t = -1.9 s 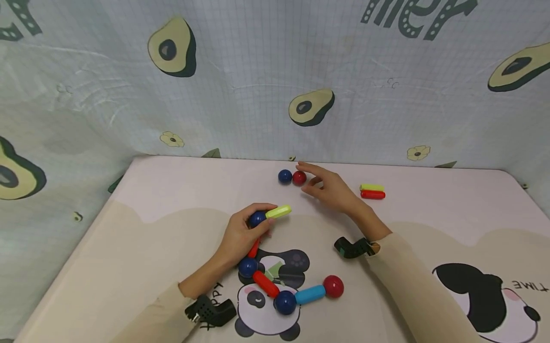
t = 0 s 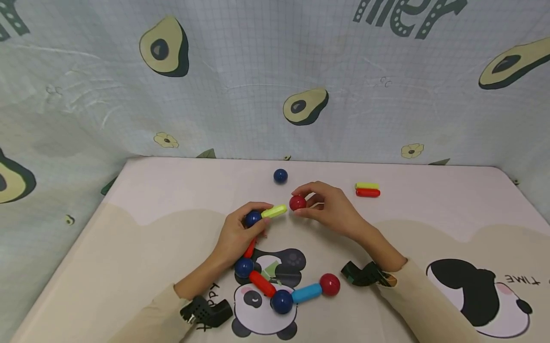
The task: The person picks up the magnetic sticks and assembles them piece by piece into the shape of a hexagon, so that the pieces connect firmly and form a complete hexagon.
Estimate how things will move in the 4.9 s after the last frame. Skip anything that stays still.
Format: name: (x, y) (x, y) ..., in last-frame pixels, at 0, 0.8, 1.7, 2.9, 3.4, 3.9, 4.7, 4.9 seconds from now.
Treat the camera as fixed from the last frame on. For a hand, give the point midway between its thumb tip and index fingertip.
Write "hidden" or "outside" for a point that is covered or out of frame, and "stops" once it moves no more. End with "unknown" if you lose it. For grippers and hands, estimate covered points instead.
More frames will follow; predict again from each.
magnetic stick and ball assembly: (244, 268) (243, 277) (242, 282) (240, 284) stops
red magnetic ball: (297, 203) (290, 210) (284, 211) (279, 209) (280, 209) (280, 210) (279, 211) (274, 211)
red magnetic stick: (368, 192) (368, 192) (368, 192) (367, 194) (348, 198) (312, 213) (300, 212) (296, 211)
right hand: (292, 205) (285, 210) (334, 190) (367, 196) (346, 201) (310, 216) (300, 214) (295, 213)

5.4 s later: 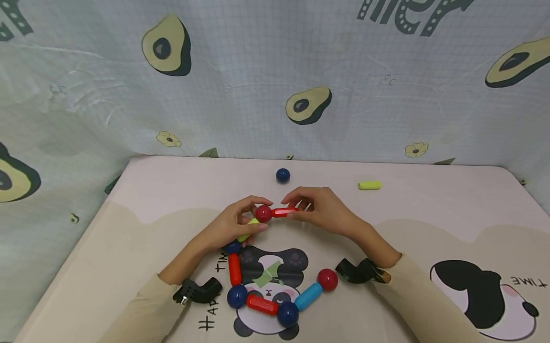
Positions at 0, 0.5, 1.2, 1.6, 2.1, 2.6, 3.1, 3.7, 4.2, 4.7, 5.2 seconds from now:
magnetic stick and ball assembly: (237, 296) (234, 305) (236, 312) (240, 319) (243, 322) stops
red magnetic ball: (263, 213) (255, 218) (250, 220) (251, 222) (250, 224) stops
red magnetic stick: (284, 212) (275, 216) (272, 215) (274, 218) (271, 217) (270, 215) (269, 214) (270, 215) (270, 216) (271, 219) (272, 223)
dark blue magnetic ball: (283, 175) (283, 175) (283, 175) (283, 179) (286, 183) (295, 190) (297, 201) (289, 208) (290, 209) (291, 213) (294, 219)
right hand: (283, 211) (280, 205) (280, 178) (280, 182) (282, 183) (292, 191) (293, 204) (285, 210) (287, 210) (340, 187) (366, 185)

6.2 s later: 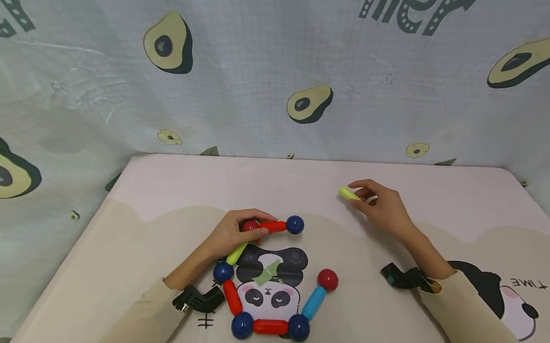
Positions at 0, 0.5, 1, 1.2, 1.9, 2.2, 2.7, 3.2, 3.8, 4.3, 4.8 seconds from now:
magnetic stick and ball assembly: (242, 326) (242, 326) (242, 326) (243, 326) (243, 326) (243, 326) (244, 326) (253, 318) (276, 272) (281, 272) (283, 276)
red magnetic ball: (251, 228) (250, 228) (251, 228) (251, 228) (252, 229) (252, 230) (253, 231) (257, 227) (286, 201) (287, 201) (293, 204)
red magnetic stick: (273, 227) (274, 227) (274, 228) (274, 229) (275, 233) (275, 233) (275, 235) (279, 229) (305, 205) (307, 205) (313, 205)
dark blue magnetic ball: (295, 225) (295, 224) (294, 226) (295, 229) (296, 235) (296, 236) (297, 238) (300, 232) (325, 209) (326, 208) (332, 207)
yellow-green magnetic stick: (350, 194) (324, 226) (316, 236) (314, 242) (311, 252) (311, 253) (313, 258) (317, 250) (338, 225) (343, 225) (346, 224)
right hand: (347, 195) (321, 225) (312, 235) (309, 241) (304, 247) (303, 249) (303, 248) (307, 239) (332, 219) (342, 248) (344, 249)

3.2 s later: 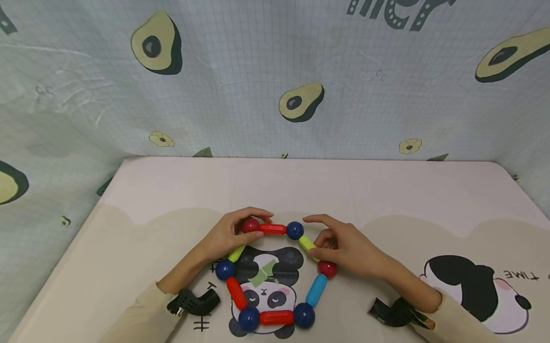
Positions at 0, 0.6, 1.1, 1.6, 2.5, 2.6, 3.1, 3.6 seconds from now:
magnetic stick and ball assembly: (248, 319) (271, 272) (276, 272) stops
red magnetic ball: (251, 227) (280, 200) (281, 200) (287, 203) stops
red magnetic stick: (273, 229) (299, 204) (301, 203) (307, 204) stops
dark blue magnetic ball: (295, 231) (319, 207) (320, 206) (326, 205) stops
yellow-green magnetic stick: (309, 248) (330, 222) (334, 222) stops
left hand: (264, 226) (263, 224) (267, 247) (266, 252) (266, 248) (266, 246) (265, 241) (264, 241)
right hand: (301, 238) (327, 217) (337, 245) (339, 246) stops

